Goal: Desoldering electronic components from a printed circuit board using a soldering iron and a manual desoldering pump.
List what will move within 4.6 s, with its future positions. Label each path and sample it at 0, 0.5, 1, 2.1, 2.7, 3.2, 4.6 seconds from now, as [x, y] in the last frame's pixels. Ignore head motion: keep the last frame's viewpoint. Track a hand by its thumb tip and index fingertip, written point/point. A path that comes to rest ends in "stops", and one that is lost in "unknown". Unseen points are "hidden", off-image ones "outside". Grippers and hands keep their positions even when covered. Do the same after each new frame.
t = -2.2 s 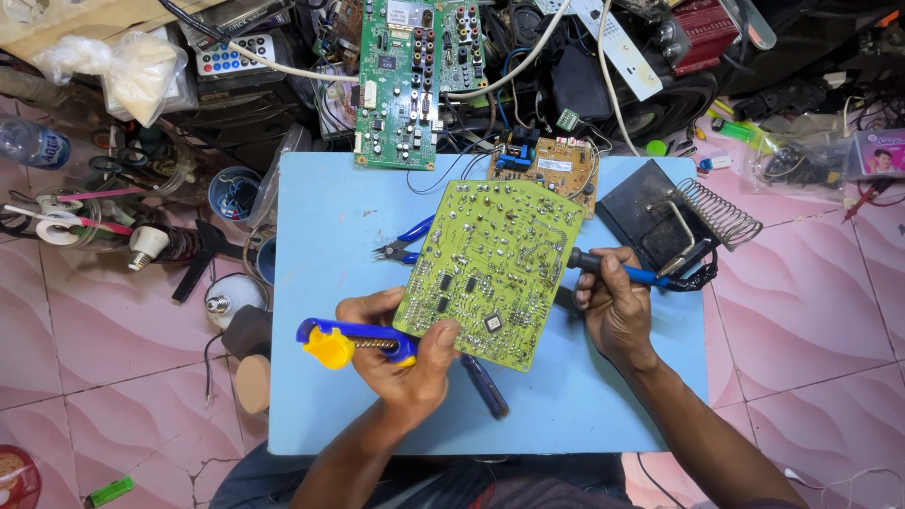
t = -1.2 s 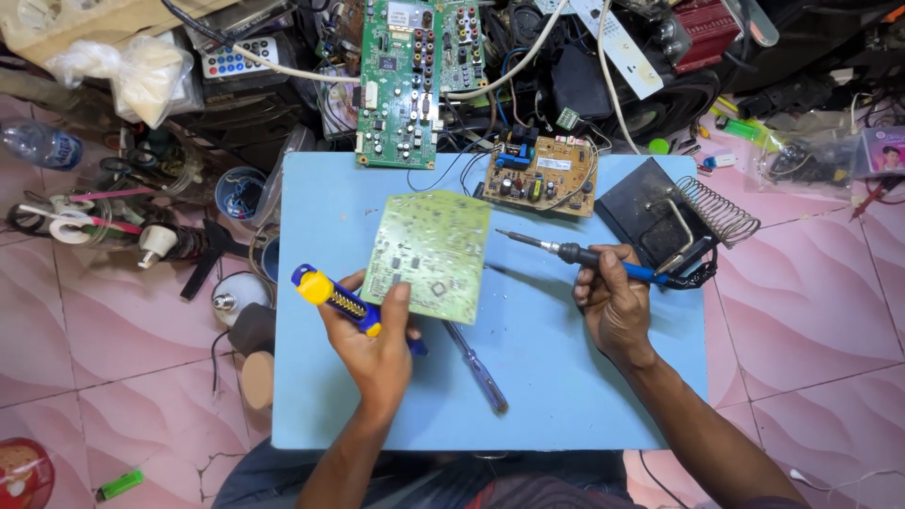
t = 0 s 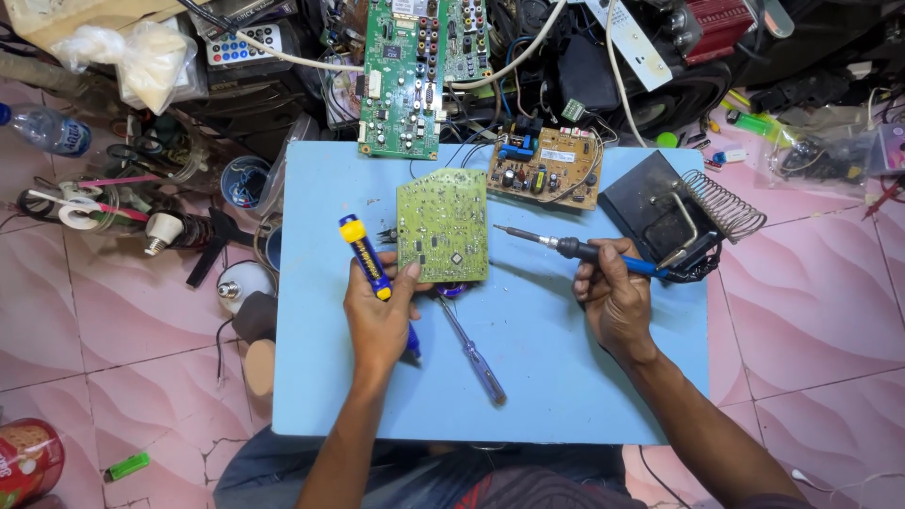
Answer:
blue and yellow desoldering pump: [378, 279] [330, 259] [368, 211] [384, 215] stops
blue soldering iron: [595, 254] [596, 255] [594, 259] [588, 274] stops
left hand: [412, 267]/[397, 260] [367, 243]/[344, 244] [390, 203]/[365, 177] [419, 212]/[406, 202] [423, 205]/[403, 201] stops
right hand: [607, 246]/[592, 246] [607, 247]/[593, 246] [606, 250]/[593, 250] [595, 261]/[589, 265] [589, 262]/[584, 265] [585, 262]/[582, 264] [578, 265]/[580, 263]

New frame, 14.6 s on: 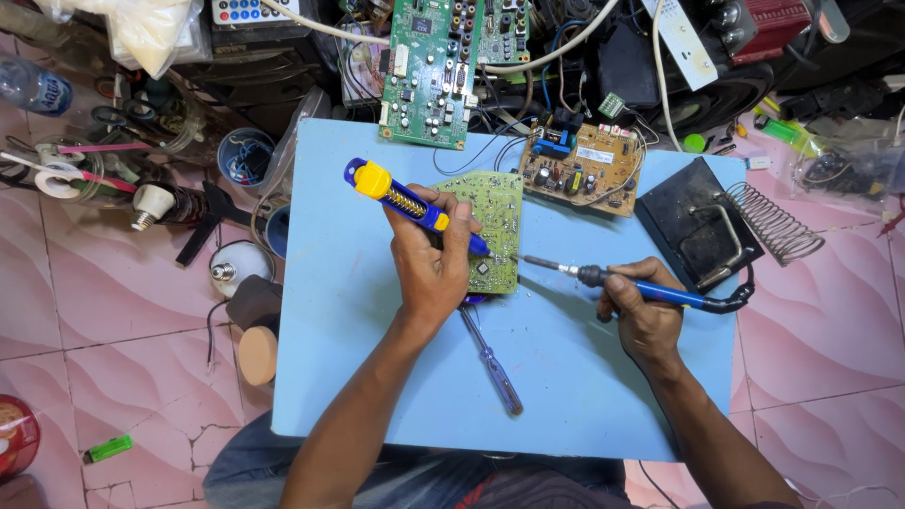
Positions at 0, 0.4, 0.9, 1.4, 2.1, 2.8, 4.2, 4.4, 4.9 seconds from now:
blue and yellow desoldering pump: [417, 209] [429, 272] [450, 351] [418, 358] [396, 334] [443, 348] [455, 388] [463, 397] [456, 376]
blue soldering iron: [617, 283] [620, 278] [620, 280] [619, 279] [619, 278] [620, 278] [587, 290] stops
translucent blue screwdriver: [491, 361] [491, 361] [491, 361] [494, 369] [422, 360] hidden [447, 361] stops
purple solder wire spool: [475, 297] [475, 297] [475, 297] [475, 297] [475, 297] [475, 297] [481, 308] [489, 309] [493, 309]
left hand: [462, 206]/[437, 199] [483, 280]/[447, 256] [466, 333]/[477, 322] [427, 352]/[445, 333] [397, 323]/[421, 301] [468, 327]/[475, 318] [480, 369]/[481, 362] [482, 380]/[490, 374] [474, 350]/[487, 341]
right hand: [612, 275]/[612, 270] [617, 270]/[615, 264] [611, 272]/[611, 267] [610, 271]/[609, 266] [610, 269]/[608, 264] [613, 270]/[609, 264] [593, 312]/[573, 273] [598, 310]/[579, 274] [597, 308]/[580, 272]

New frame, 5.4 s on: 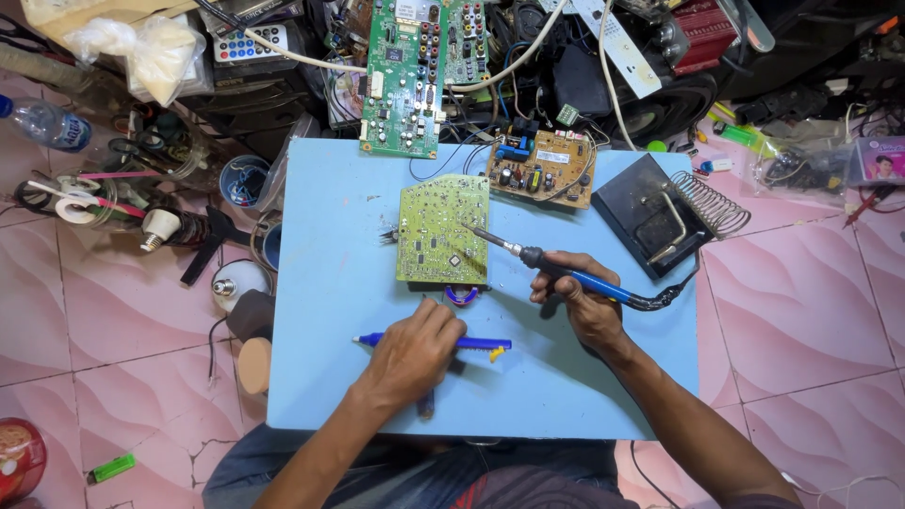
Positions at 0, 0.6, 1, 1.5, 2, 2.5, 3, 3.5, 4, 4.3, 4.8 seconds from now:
blue and yellow desoldering pump: [433, 342] [449, 322] [446, 345] [462, 332] [460, 266] [447, 271] [448, 271] [442, 261] [442, 267] [451, 270] [454, 271]
blue soldering iron: [557, 269] [568, 260] [566, 261] [564, 261] [569, 262] [576, 263] stops
left hand: [447, 337]/[453, 335] [463, 325]/[469, 301] [450, 336]/[462, 333] [471, 335]/[472, 322] [471, 276]/[474, 258] [451, 281]/[459, 252] [454, 274]/[460, 252] [449, 271]/[457, 245] [452, 270]/[465, 246] [454, 277]/[453, 242] [461, 276]/[456, 244]
right hand: [561, 279]/[545, 252] [575, 272]/[558, 240] [569, 282]/[556, 248] [569, 281]/[556, 249] [577, 271]/[561, 245] [582, 265]/[576, 251] [581, 262]/[579, 251] [582, 261]/[577, 253] stops

